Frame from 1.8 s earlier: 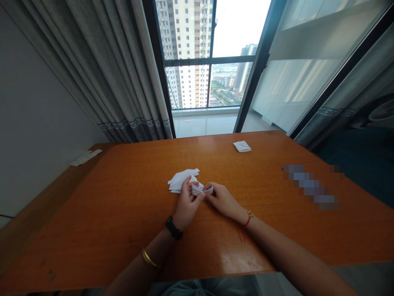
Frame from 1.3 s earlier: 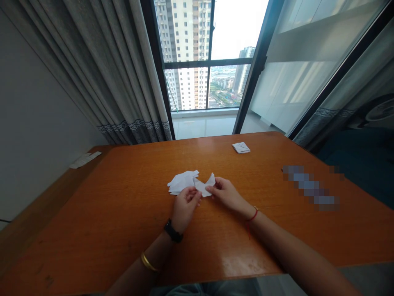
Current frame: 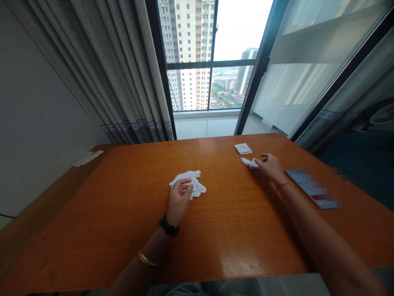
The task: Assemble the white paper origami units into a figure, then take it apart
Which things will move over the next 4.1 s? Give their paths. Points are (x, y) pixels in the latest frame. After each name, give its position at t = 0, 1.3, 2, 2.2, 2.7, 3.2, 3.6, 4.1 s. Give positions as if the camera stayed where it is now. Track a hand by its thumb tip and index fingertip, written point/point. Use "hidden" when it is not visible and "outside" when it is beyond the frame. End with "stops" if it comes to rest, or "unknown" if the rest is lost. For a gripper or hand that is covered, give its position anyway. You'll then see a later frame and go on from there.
triangular white origami units: (191, 184) (166, 169) (193, 181) (168, 172) (167, 170) (166, 170) (171, 171) (172, 170)
long trapezoid white origami units: hidden (186, 184) (179, 181) (188, 179) (192, 166) (189, 170) (195, 166) (195, 166)
left hand: (192, 185)/(191, 181) (169, 175)/(167, 172) (188, 182)/(188, 179) (169, 176)/(167, 173) (166, 175)/(165, 172) (166, 176)/(163, 172) (171, 176)/(168, 172) (170, 176)/(168, 172)
right hand: (252, 160)/(259, 157) (192, 186)/(197, 186) (201, 173)/(199, 169) (196, 175)/(200, 173) (198, 168)/(202, 164) (195, 179)/(199, 176) (196, 195)/(201, 187) (194, 192)/(198, 187)

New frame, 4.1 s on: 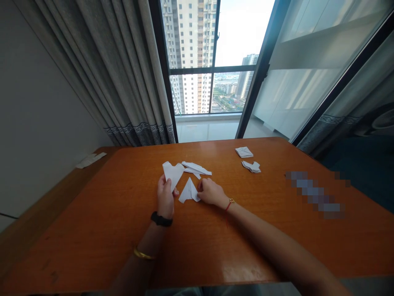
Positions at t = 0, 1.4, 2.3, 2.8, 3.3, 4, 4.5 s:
triangular white origami units: (174, 173) (205, 185) (210, 192) (262, 180) stops
left hand: (172, 178)/(169, 174) (200, 193)/(202, 186) (201, 197)/(202, 200) (201, 195)/(202, 188) (202, 197)/(203, 193) stops
right hand: (195, 194)/(199, 189) (207, 194)/(209, 179) (207, 195)/(209, 195) (262, 179)/(268, 182) (263, 180)/(270, 180) (250, 167)/(246, 166) (254, 171)/(249, 163)

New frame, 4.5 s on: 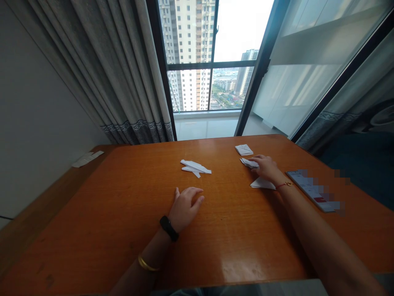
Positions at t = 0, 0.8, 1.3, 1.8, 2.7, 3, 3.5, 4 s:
long trapezoid white origami units: (196, 168) (196, 168) (196, 168) (191, 166) (199, 187) (203, 192) (190, 196) (186, 191)
left hand: (203, 197)/(204, 193) (201, 196)/(203, 193) (201, 196)/(203, 193) (199, 194)/(202, 191) (201, 190)/(201, 189) (200, 189)/(207, 188) (198, 192)/(193, 188) (197, 191)/(196, 189)
right hand: (254, 169)/(249, 161) (259, 167)/(248, 160) (250, 165)/(247, 156) (189, 169)/(197, 161) (206, 193)/(205, 189) (205, 195)/(203, 199) (200, 208)/(199, 200) (199, 209)/(202, 187)

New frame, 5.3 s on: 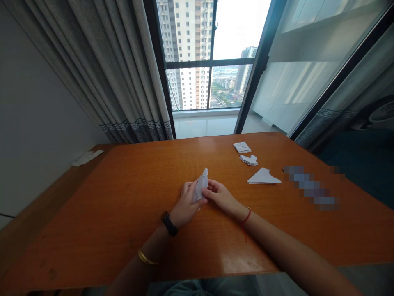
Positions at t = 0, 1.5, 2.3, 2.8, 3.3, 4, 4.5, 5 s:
long trapezoid white origami units: (201, 186) (203, 197) (199, 190) (217, 199) (277, 200) stops
left hand: (206, 200)/(201, 180) (208, 196)/(208, 194) (194, 192)/(196, 191) (201, 195)/(203, 188) (200, 194)/(201, 187) (202, 198)/(204, 195) (209, 207)/(205, 210) (206, 205)/(202, 206)
right hand: (203, 189)/(199, 187) (203, 191)/(204, 189) (206, 188)/(205, 189) (224, 193)/(224, 196) (274, 191)/(278, 191) (207, 196)/(209, 201) (206, 202)/(210, 207) (203, 202)/(206, 207)

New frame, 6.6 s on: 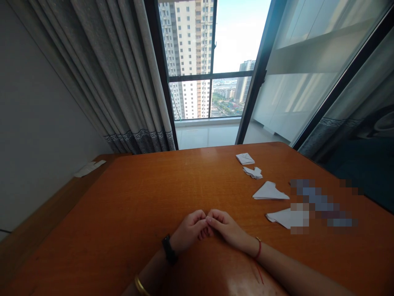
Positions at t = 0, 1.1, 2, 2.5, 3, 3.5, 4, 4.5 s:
square white origami units: (245, 159) (232, 161) hidden hidden hidden hidden hidden hidden
small heart-shaped white origami units: (253, 173) (253, 173) (205, 207) (204, 208) hidden hidden hidden hidden
triangular white origami units: (270, 192) (270, 192) (278, 197) (222, 212) (214, 219) (207, 213) (207, 215) (202, 211)
long trapezoid white origami units: (288, 217) (288, 217) (288, 217) (288, 217) (288, 217) (225, 220) (221, 231) (215, 231)
left hand: (209, 219)/(206, 226) (203, 215)/(205, 217) (210, 228)/(201, 196) (213, 235)/(202, 196) (217, 243)/(205, 197) (212, 227)/(203, 194) (209, 229)/(200, 194) (209, 225)/(192, 192)
right hand: (207, 218)/(210, 229) (230, 166)/(229, 161) (240, 182)/(251, 176) (245, 195)/(254, 181) (210, 206)/(209, 189) (233, 201)/(232, 190) (217, 201)/(219, 193) (198, 204)/(202, 200)

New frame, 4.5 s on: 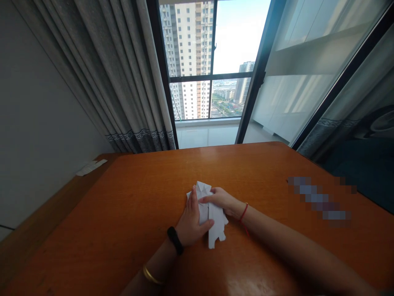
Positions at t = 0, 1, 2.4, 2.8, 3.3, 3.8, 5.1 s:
triangular white origami units: (204, 206) (205, 184) (210, 179) stops
long trapezoid white origami units: (216, 224) (218, 211) (207, 195) (192, 196) (194, 198) (201, 207) (200, 205)
left hand: (210, 220)/(194, 189) (192, 196)/(179, 181) (196, 196)/(209, 204) (185, 191)/(189, 188) (187, 193)/(190, 188) (194, 194)/(203, 194) (200, 209)/(203, 197)
right hand: (200, 200)/(204, 196) (219, 213)/(209, 194) (205, 205)/(203, 200) (220, 190)/(214, 176) (223, 193)/(223, 192) (205, 198)/(202, 202) (207, 208)/(206, 203)

